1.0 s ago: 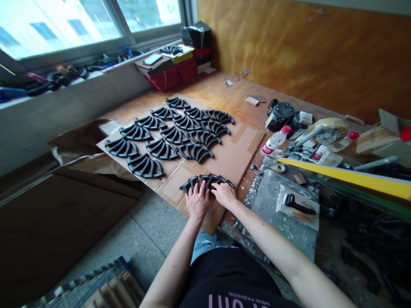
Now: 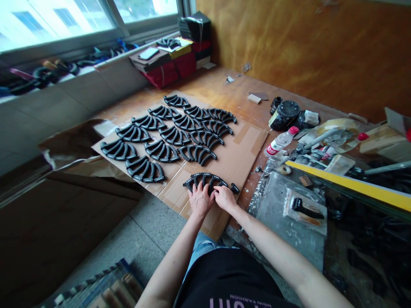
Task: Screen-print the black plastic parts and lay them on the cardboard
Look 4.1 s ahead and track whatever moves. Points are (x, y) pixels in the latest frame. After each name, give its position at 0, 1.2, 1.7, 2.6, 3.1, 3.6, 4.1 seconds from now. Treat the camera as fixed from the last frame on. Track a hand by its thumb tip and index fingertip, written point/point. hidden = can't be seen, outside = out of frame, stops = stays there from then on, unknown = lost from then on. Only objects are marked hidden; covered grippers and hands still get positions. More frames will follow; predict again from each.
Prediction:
screen-printing frame with yellow edge: (360, 187) (360, 187) (360, 187) (360, 187) (286, 212) (284, 222) (290, 226)
small wooden squeegee: hidden (349, 172) (349, 172) (349, 172) (349, 172) (340, 207) (367, 240)
bunch of black plastic handles: (204, 181) (190, 176) stops
black plastic handle: (306, 210) (308, 211) (245, 186) hidden hidden (244, 203) (244, 203)
black plastic handle: hidden (395, 285) (395, 285) (330, 223) hidden hidden hidden
left hand: (213, 192)/(208, 184) (268, 220)/(264, 214) (248, 196)/(241, 195) (301, 186)/(291, 181) (324, 208)/(304, 204) (280, 215)/(267, 201) (285, 217)/(270, 202)
right hand: (216, 192)/(213, 188) (317, 219)/(313, 211) (359, 257)/(354, 250) (318, 221)/(309, 214) (364, 218)/(355, 207) (318, 204)/(315, 203) (324, 221)/(316, 219)

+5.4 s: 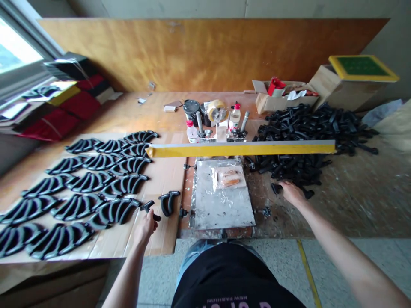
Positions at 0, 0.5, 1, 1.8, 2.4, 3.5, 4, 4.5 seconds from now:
screen-printing frame with yellow edge: (240, 150) (240, 150) (227, 190) (225, 194) (228, 188) (230, 152) (230, 152) (227, 194)
small wooden squeegee: (221, 133) (221, 133) (221, 133) (224, 180) (227, 139) stops
black plastic handle: (278, 188) (225, 175) hidden hidden hidden (151, 214) (151, 215) (150, 218)
black plastic handle: hidden hidden hidden hidden hidden (265, 168) (228, 176) hidden
right hand: (283, 189)/(277, 185) (231, 178)/(226, 178) (249, 165)/(245, 162) (227, 179)/(226, 182) (245, 139)/(244, 133) (265, 167)/(266, 169) (232, 180)/(227, 176) (250, 161)/(247, 155)

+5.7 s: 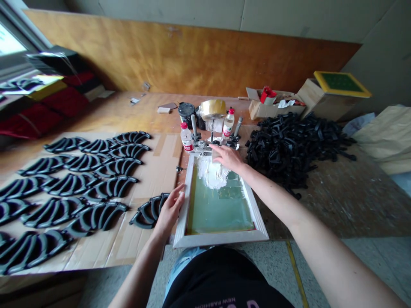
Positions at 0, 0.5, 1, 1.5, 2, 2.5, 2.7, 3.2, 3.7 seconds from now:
screen-printing frame with yellow edge: (218, 198) (251, 145) stops
small wooden squeegee: (216, 155) (218, 136) stops
black plastic handle: (145, 213) (145, 213) (145, 213) (145, 213) (143, 211) (141, 209) (139, 207) stops
black plastic handle: (138, 222) (138, 222) (138, 222) (138, 222) (132, 221) (123, 220) (120, 218) (111, 216) (113, 215)
black plastic handle: hidden (219, 179) (178, 202) (129, 230) (127, 228) (123, 228) (121, 226) stops
black plastic handle: hidden hidden hidden (257, 185) (230, 177) (219, 179) stops
left hand: (184, 193)/(185, 187) (184, 165)/(191, 166) unknown
right hand: (215, 159)/(212, 147) (224, 183)/(223, 179) (257, 174)/(256, 173) (257, 182)/(259, 181) (234, 182)/(230, 177) (190, 197)/(185, 197) (159, 212)/(157, 207) (154, 212)/(157, 206) (160, 205)/(159, 200)

